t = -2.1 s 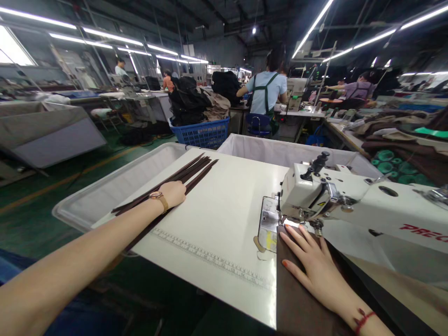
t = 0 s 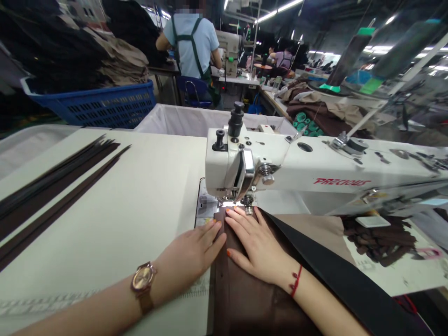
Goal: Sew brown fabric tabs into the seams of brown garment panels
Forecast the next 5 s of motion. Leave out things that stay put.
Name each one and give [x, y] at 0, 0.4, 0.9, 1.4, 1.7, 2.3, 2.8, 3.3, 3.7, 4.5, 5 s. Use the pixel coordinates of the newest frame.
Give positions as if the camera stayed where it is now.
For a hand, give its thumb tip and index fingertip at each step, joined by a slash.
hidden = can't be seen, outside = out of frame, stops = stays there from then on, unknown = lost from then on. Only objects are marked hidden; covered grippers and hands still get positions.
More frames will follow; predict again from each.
long brown fabric strip: [221, 278] [219, 267] [220, 266] [220, 266] [219, 265] [219, 266] [219, 261] [218, 300] outside outside outside
brown garment panel with zipper and black lining: [262, 291] [255, 268] [256, 268] [255, 269] [252, 268] [250, 265] [249, 261] [265, 334] outside outside outside
left hand: [211, 247]/[224, 236] [205, 244]/[222, 232] [205, 242]/[222, 230] [205, 238]/[222, 228] [210, 235]/[223, 225] [207, 238]/[222, 226] [206, 233]/[223, 222] [213, 268]/[227, 257] outside/[221, 334] outside outside
right hand: [229, 250]/[224, 220] [228, 248]/[222, 219] [229, 248]/[222, 219] [228, 245]/[222, 216] [229, 242]/[223, 214] [228, 243]/[223, 214] [230, 241]/[222, 213] [237, 258]/[227, 231] [245, 293]/[236, 252] stops

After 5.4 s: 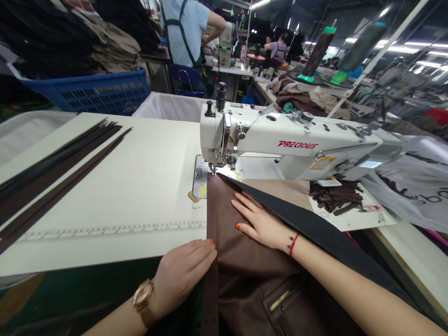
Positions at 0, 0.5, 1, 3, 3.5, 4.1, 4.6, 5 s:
long brown fabric strip: [212, 247] [212, 231] [211, 207] [212, 180] [211, 184] [211, 183] stops
brown garment panel with zipper and black lining: [258, 263] [254, 247] [248, 228] [255, 220] [258, 224] [239, 203] [223, 190] [191, 227]
left hand: [206, 262]/[217, 253] [209, 255]/[219, 249] [208, 226]/[217, 225] [207, 189]/[217, 185] [221, 238]/[232, 232] [165, 148]/[176, 157] [274, 275]/[268, 238] unknown
right hand: [239, 225]/[232, 203] [239, 221]/[232, 199] [236, 203]/[230, 184] [229, 174]/[230, 173] [223, 191]/[215, 189] unknown

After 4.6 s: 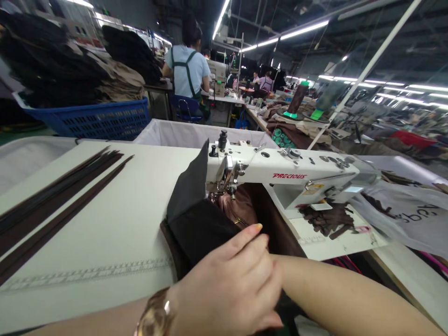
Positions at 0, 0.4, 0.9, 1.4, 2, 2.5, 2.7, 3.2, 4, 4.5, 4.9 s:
long brown fabric strip: [210, 211] [209, 210] [208, 217] [209, 214] [206, 251] [206, 240] [208, 220] [206, 239] [208, 218] stops
brown garment panel with zipper and black lining: [227, 229] [190, 262] [208, 266] [212, 271] [207, 274] [207, 285] [207, 281] [205, 273] [205, 276] [210, 277] [209, 270]

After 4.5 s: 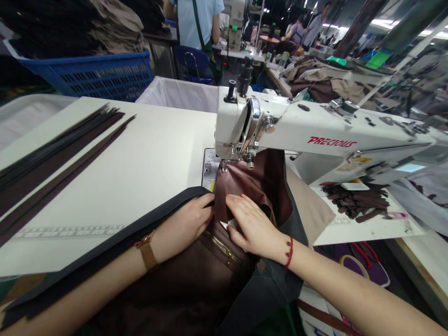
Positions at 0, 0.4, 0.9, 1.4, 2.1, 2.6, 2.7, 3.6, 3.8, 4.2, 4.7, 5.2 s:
long brown fabric strip: [221, 189] [221, 185] [221, 179] [221, 179] [221, 183] [219, 186] [219, 186] [218, 182] [219, 183] [220, 186] stops
brown garment panel with zipper and black lining: [221, 247] [220, 241] [215, 235] [213, 236] [214, 238] [217, 245] stops
left hand: [213, 215]/[226, 213] [213, 206]/[223, 208] [216, 192]/[221, 198] [219, 192]/[222, 199] [219, 199]/[223, 198] [208, 231]/[220, 216] [205, 239]/[218, 215] [210, 245]/[220, 214] [210, 246]/[220, 214] [210, 246]/[220, 214] [211, 244]/[221, 213] [211, 235]/[216, 223]
right hand: [231, 227]/[221, 201] [227, 215]/[219, 202] [226, 198]/[223, 195] [222, 199]/[229, 199] [227, 195]/[225, 200] [225, 220]/[224, 223] [227, 225]/[222, 223] [223, 195]/[226, 205] [223, 190]/[227, 199] [222, 190]/[225, 200] [221, 193]/[228, 200] [221, 216]/[219, 216]

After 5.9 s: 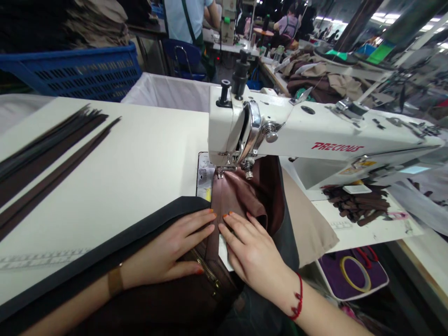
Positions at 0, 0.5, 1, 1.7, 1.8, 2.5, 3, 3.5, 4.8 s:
long brown fabric strip: [216, 196] [219, 195] [219, 191] [219, 187] [219, 187] [220, 191] [220, 189] [219, 189] [215, 185]
brown garment panel with zipper and black lining: [214, 263] [222, 261] [228, 251] [225, 230] [223, 229] [224, 220] [224, 216] [223, 216] [220, 228]
left hand: [202, 262]/[220, 229] [212, 265]/[226, 228] [209, 257]/[224, 222] [209, 226]/[224, 195] [210, 223]/[224, 192] [213, 210]/[224, 182] [214, 208]/[224, 180] [214, 204]/[225, 178] [205, 181]/[214, 177]
right hand: [234, 248]/[219, 228] [240, 246]/[226, 229] [237, 239]/[224, 223] [237, 211]/[224, 199] [237, 208]/[224, 196] [235, 195]/[222, 186] [236, 194]/[222, 183] [235, 187]/[222, 183] [225, 193]/[221, 189]

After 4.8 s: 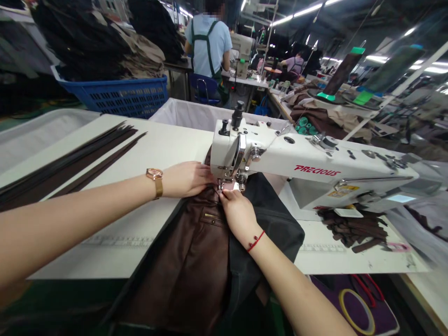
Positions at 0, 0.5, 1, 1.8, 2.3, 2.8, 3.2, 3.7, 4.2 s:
long brown fabric strip: [214, 194] [222, 195] [222, 197] [221, 197] [221, 196] [221, 196] [220, 196] [223, 194] [233, 192]
brown garment panel with zipper and black lining: [214, 233] [233, 218] [231, 218] [230, 219] [230, 215] [231, 215] [231, 215] [233, 214] [237, 202]
left hand: [206, 190]/[215, 187] [211, 205]/[219, 194] [208, 202]/[220, 193] [209, 199]/[219, 191] [209, 197]/[218, 190] [211, 196]/[219, 193] [211, 195]/[218, 192] [208, 195]/[201, 197] [226, 215]/[233, 213]

